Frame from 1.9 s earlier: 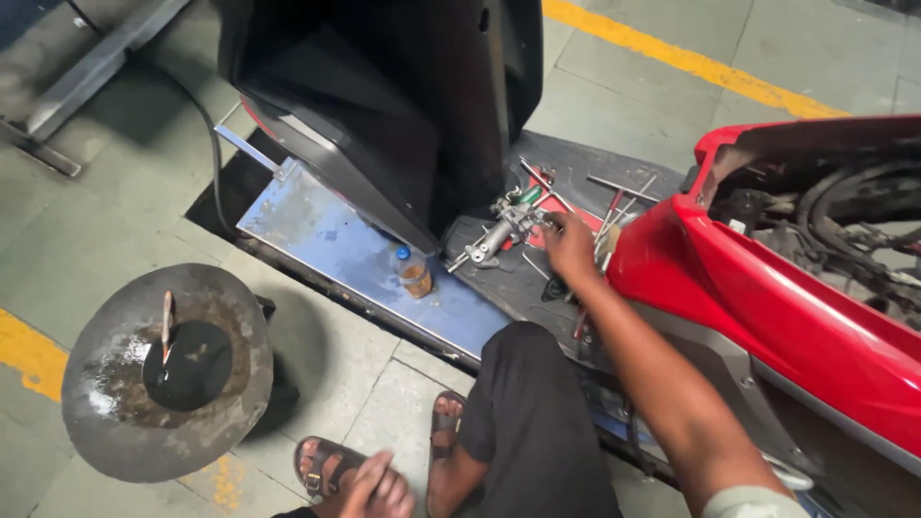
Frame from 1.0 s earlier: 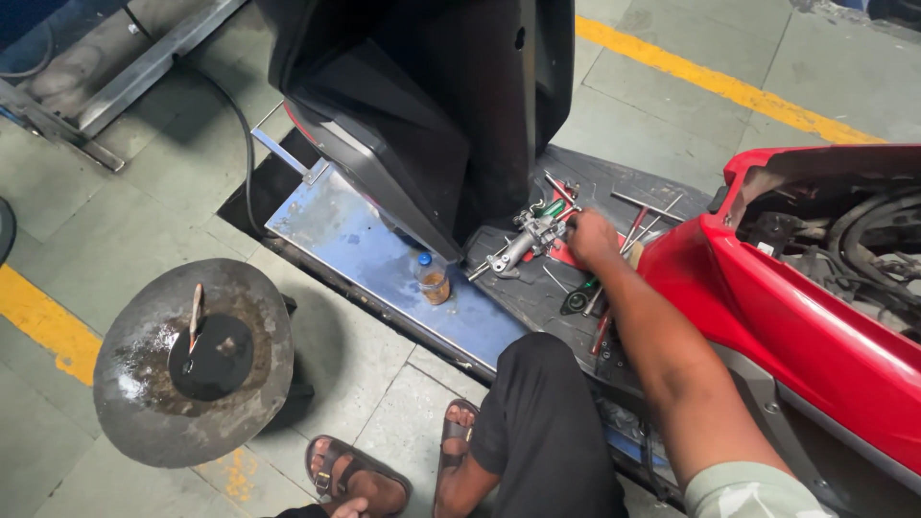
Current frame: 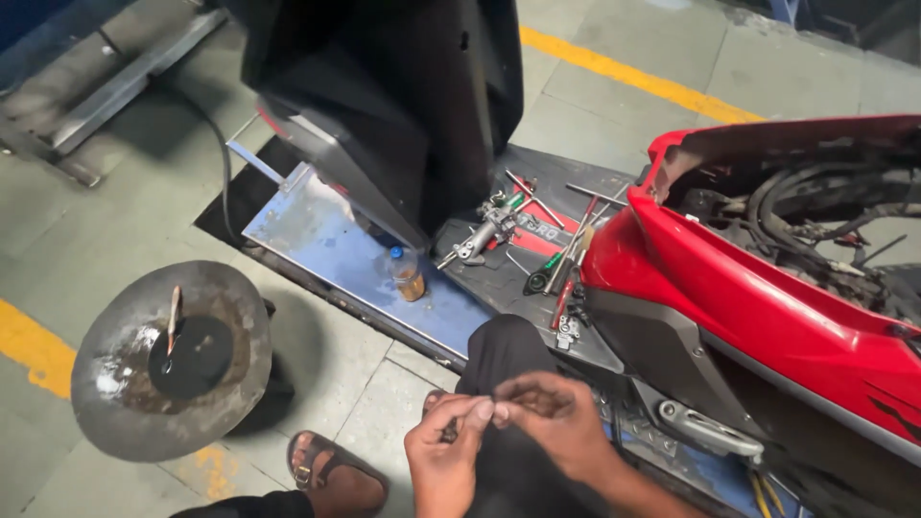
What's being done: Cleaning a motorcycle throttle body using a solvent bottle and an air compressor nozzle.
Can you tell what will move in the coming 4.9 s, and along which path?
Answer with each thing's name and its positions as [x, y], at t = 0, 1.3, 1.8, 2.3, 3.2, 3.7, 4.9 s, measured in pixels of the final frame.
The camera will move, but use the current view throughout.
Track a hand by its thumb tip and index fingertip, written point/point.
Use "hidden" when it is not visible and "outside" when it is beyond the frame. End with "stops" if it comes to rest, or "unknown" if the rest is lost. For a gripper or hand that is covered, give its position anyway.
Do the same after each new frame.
blue and pink cloth rag: hidden hidden outside outside [384, 506] [424, 456] [422, 440]
small metal part: [494, 404] hidden hidden hidden [341, 497] hidden hidden
right hand: [506, 410]/[501, 395] [704, 375]/[713, 350] outside outside [395, 473]/[364, 447] [388, 414]/[396, 438] [425, 416]/[413, 398]

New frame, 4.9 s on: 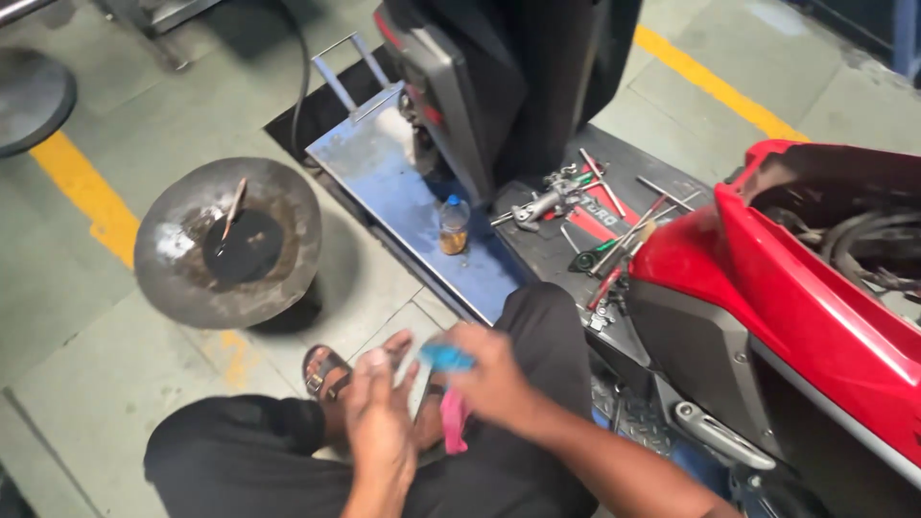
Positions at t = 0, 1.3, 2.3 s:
blue and pink cloth rag: [449, 377] [486, 352] [508, 375]
small metal part: hidden [445, 340] [460, 372]
left hand: [377, 358]/[397, 346] [440, 346]/[436, 338] [449, 384]/[448, 364]
right hand: [454, 359]/[446, 340] [477, 329]/[470, 319] [509, 372]/[493, 335]

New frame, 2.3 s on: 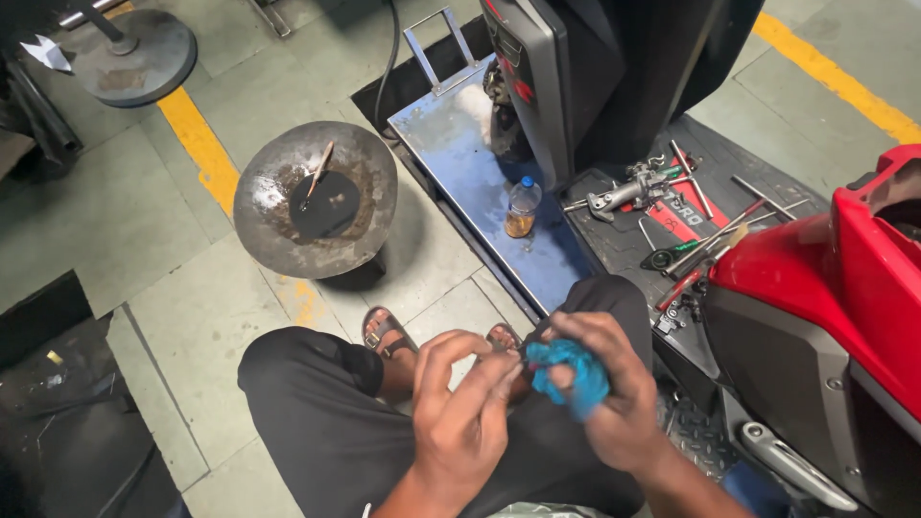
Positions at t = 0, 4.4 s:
small metal part: [517, 360] [433, 318]
left hand: [503, 370]/[506, 350] [425, 314]/[429, 312]

